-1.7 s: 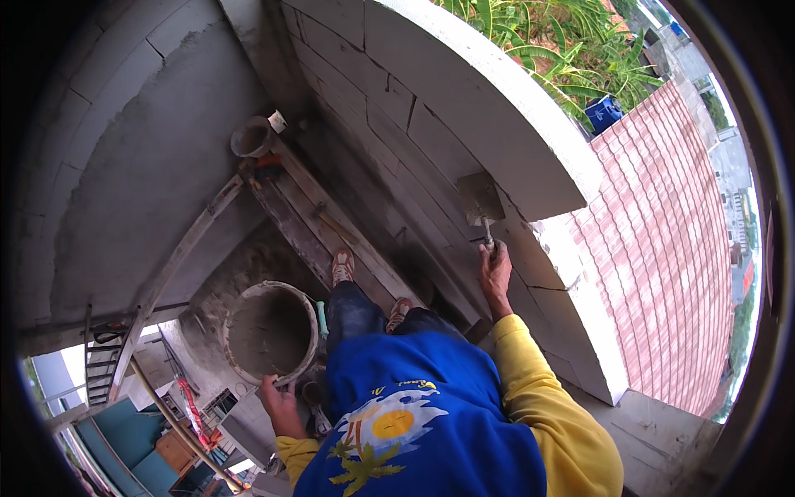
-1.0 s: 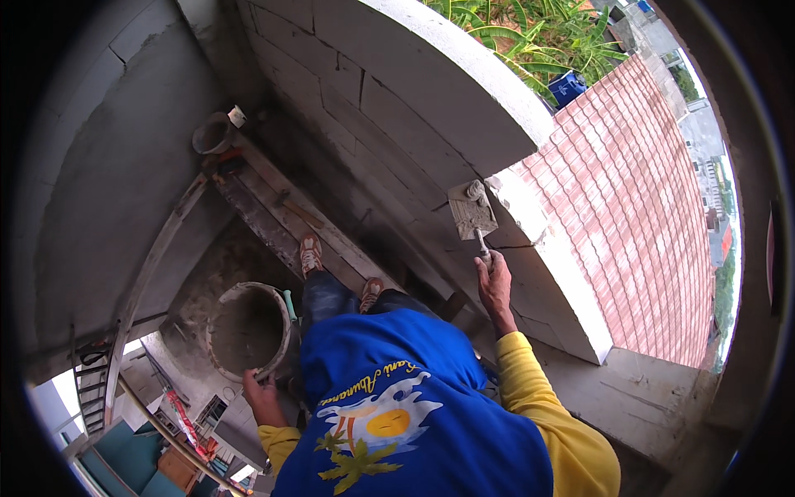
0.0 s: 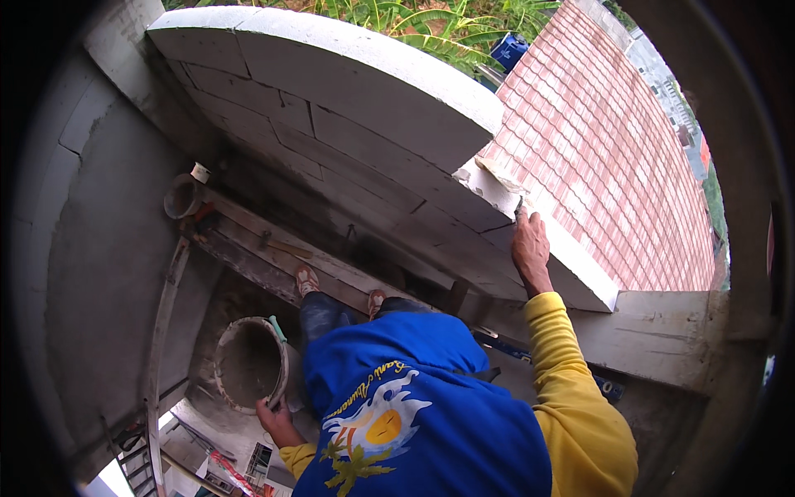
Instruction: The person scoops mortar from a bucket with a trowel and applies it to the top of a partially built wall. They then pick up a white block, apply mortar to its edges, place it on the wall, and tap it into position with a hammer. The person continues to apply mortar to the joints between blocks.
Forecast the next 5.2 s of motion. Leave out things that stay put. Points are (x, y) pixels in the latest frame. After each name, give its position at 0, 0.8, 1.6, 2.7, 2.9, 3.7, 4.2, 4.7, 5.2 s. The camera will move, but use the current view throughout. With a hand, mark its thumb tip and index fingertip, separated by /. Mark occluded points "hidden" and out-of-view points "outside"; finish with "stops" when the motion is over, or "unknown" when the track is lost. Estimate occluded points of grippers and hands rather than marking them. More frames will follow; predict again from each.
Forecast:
metal trowel with wooden handle: (504, 181) (476, 198) (483, 205) (276, 98) (269, 78) (281, 250) (328, 224) (432, 241) (553, 217)
white mortar bucket with teal handle grip: (253, 364) (250, 361) (239, 371) (261, 383) (258, 388) (245, 280) (312, 227) (392, 233) (436, 257)
left hand: (272, 398)/(266, 393) (257, 398)/(256, 391) (260, 406)/(249, 400) (296, 405)/(279, 411) (296, 407)/(279, 413) (249, 326)/(241, 322) (290, 272)/(283, 263) (359, 266)/(353, 255) (401, 284)/(394, 271)
right hand: (521, 229)/(524, 210) (458, 228)/(453, 238) (444, 218)/(461, 219) (290, 120)/(300, 108) (285, 111)/(296, 98) (321, 254)/(323, 237) (353, 238)/(362, 235) (462, 280)/(468, 278) (556, 265)/(565, 253)

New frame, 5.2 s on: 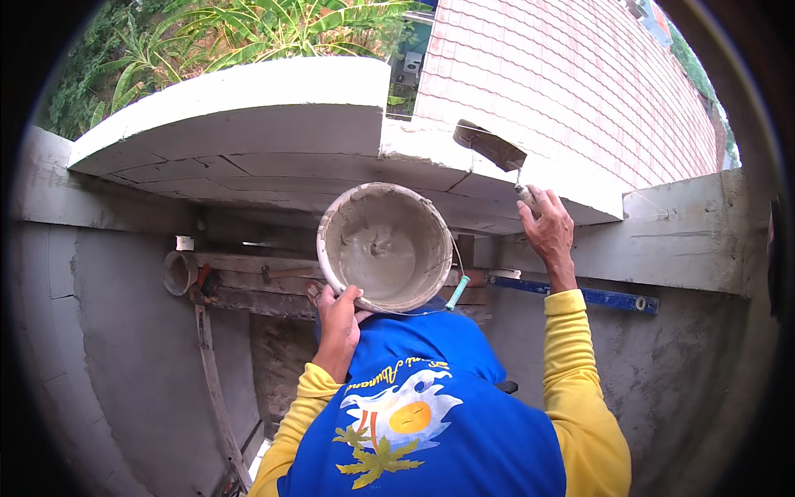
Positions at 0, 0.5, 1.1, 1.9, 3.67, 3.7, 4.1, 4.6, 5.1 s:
metal trowel with wooden handle: (497, 150) (491, 160) (521, 170) (570, 187) (543, 187) (545, 187) (562, 188) (585, 197) (554, 192)
white mortar bucket with teal handle grip: (385, 247) (347, 258) (341, 261) (357, 260) (360, 280) (357, 281) (344, 282) (349, 281) (347, 275)
left hand: (358, 289)/(350, 278) (332, 303)/(320, 292) (326, 305)/(313, 293) (336, 300)/(328, 288) (332, 313)/(326, 299) (329, 313)/(323, 299) (318, 317)/(310, 305) (321, 316)/(315, 303) (319, 310)/(313, 297)
right hand: (520, 204)/(528, 186) (535, 189)/(536, 170) (553, 204)/(554, 187) (578, 227)/(585, 211) (565, 219)/(570, 204) (566, 219)/(571, 204) (583, 226)/(588, 210) (600, 232)/(606, 218) (545, 240)/(558, 232)

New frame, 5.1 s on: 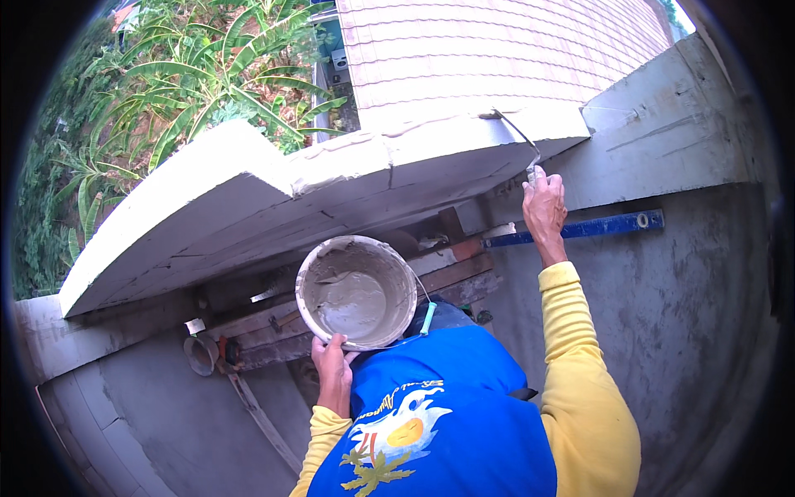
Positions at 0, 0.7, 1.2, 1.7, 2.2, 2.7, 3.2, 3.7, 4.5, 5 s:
metal trowel with wooden handle: (520, 133) (483, 135) (531, 125) (524, 176) (408, 289) (365, 273) (453, 237) (534, 151) (499, 152) (446, 191)
white mortar bucket with teal handle grip: (356, 292) (348, 298) (347, 300) (366, 286) (378, 277) (370, 277) (366, 267) (327, 293) (315, 305) (303, 304)
left hand: (344, 336)/(333, 326) (335, 341)/(324, 328) (335, 344)/(324, 334) (346, 329)/(336, 317) (353, 318)/(347, 302) (335, 310)/(333, 295) (328, 299)/(324, 283) (295, 327)/(288, 309) (285, 340)/(279, 325) (274, 337)/(270, 322)
right hand: (530, 184)/(540, 170) (500, 188)/(509, 168) (555, 162)/(557, 146) (507, 219)/(519, 208) (434, 313)/(443, 308) (387, 308)/(396, 306) (449, 284)/(457, 280) (505, 179)/(520, 180) (466, 175)/(483, 175) (423, 223)/(438, 220)

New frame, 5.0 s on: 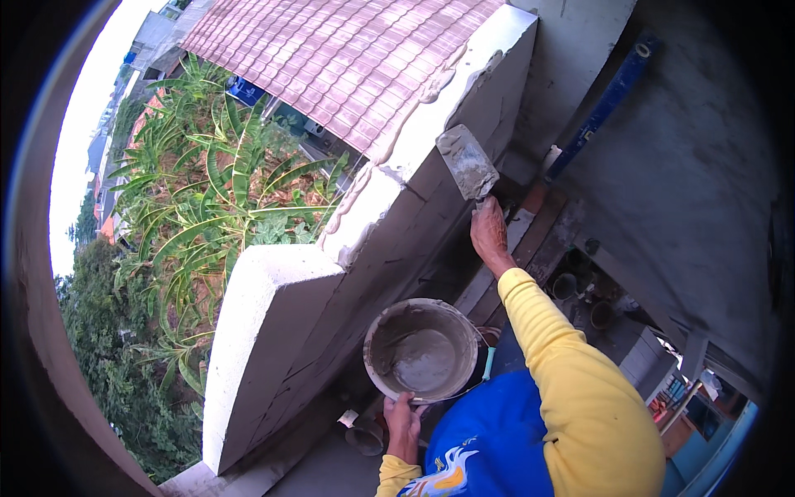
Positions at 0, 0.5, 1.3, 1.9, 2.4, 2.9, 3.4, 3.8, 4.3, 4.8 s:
metal trowel with wooden handle: (470, 168) (453, 142) (437, 317) (465, 200) (438, 186) (436, 287) (423, 348) (433, 330) (423, 330) (427, 196)
white mortar bucket with teal handle grip: (421, 350) (421, 342) (450, 317) (423, 319) (419, 352) (418, 337) (430, 334) (438, 335) (425, 326) (416, 355)
left hand: (411, 395)/(401, 384) (411, 387)/(401, 376) (439, 360)/(432, 355) (414, 364)/(405, 355) (410, 392)/(401, 383) (413, 379)/(403, 370) (424, 376)/(416, 370) (425, 377)/(418, 376) (414, 369)/(405, 360) (407, 393)/(399, 386)
right hand: (473, 210)/(484, 197) (473, 178)/(467, 193) (453, 325)/(464, 320) (487, 257)/(492, 241) (442, 227)/(452, 221) (472, 323)/(479, 311) (446, 354)/(456, 348) (450, 339)/(462, 331) (461, 344)/(467, 336) (432, 251)/(443, 236)

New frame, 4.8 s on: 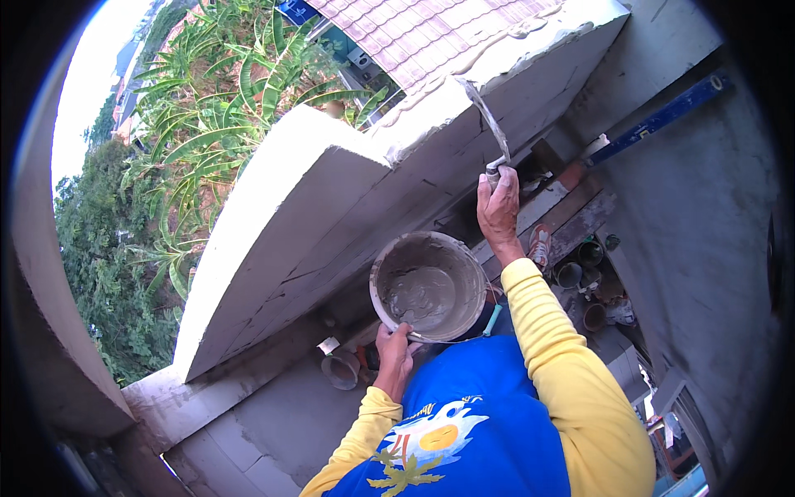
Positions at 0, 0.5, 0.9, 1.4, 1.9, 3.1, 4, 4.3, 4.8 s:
metal trowel with wooden handle: (491, 123) (452, 192) (461, 170) (484, 122) (522, 131) (512, 164) (448, 288) (437, 283) (569, 97)
white mortar bucket with teal handle grip: (429, 287) (421, 298) (424, 295) (424, 296) (424, 293) (438, 280) (452, 269) (453, 267) (439, 274)
left hand: (409, 325)/(402, 317) (406, 337)/(397, 328) (407, 335)/(399, 325) (407, 335)/(398, 325) (407, 335)/(399, 325) (417, 320)/(409, 308) (433, 313)/(424, 300) (433, 312)/(425, 299) (422, 317)/(413, 305)
right hand: (481, 178)/(496, 167) (458, 232)/(473, 219) (469, 213)/(483, 203) (482, 168)/(498, 162) (504, 166)/(525, 163) (523, 197)/(521, 206) (471, 296)/(478, 290) (466, 298)/(472, 292) (597, 159)/(600, 143)

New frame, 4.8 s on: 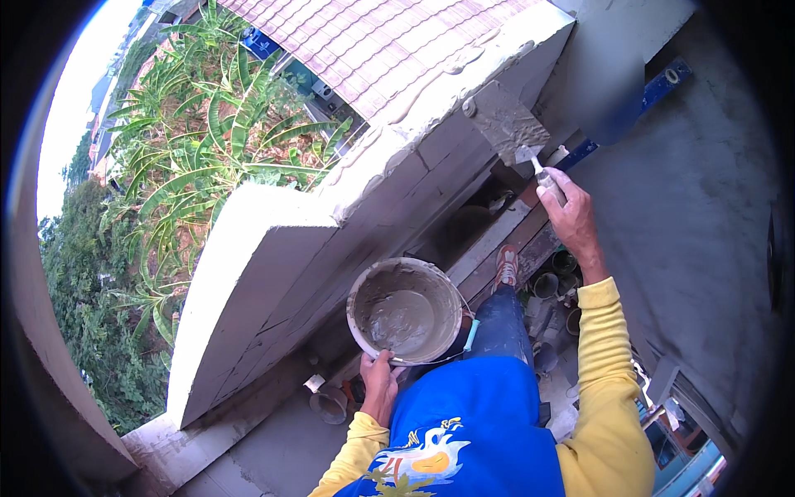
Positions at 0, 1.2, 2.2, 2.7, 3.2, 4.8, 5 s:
metal trowel with wooden handle: (511, 128) (504, 62) (495, 64) (435, 280) (425, 289) (538, 306) (540, 309)
white mortar bucket with teal handle grip: (404, 311) (411, 312) (405, 317) (402, 313) (408, 315) (558, 210) (559, 212)
left hand: (391, 353)/(382, 341) (394, 355)/(385, 345) (389, 357)/(380, 347) (391, 350)/(381, 340) (398, 350)/(391, 344) (509, 218)/(507, 218) (507, 216)/(504, 218)
right hand: (543, 188)/(546, 171) (542, 113)/(544, 94) (531, 112)/(533, 92) (468, 313)/(474, 300) (451, 307)/(449, 306) (519, 316)/(516, 321) (521, 317)/(517, 323)

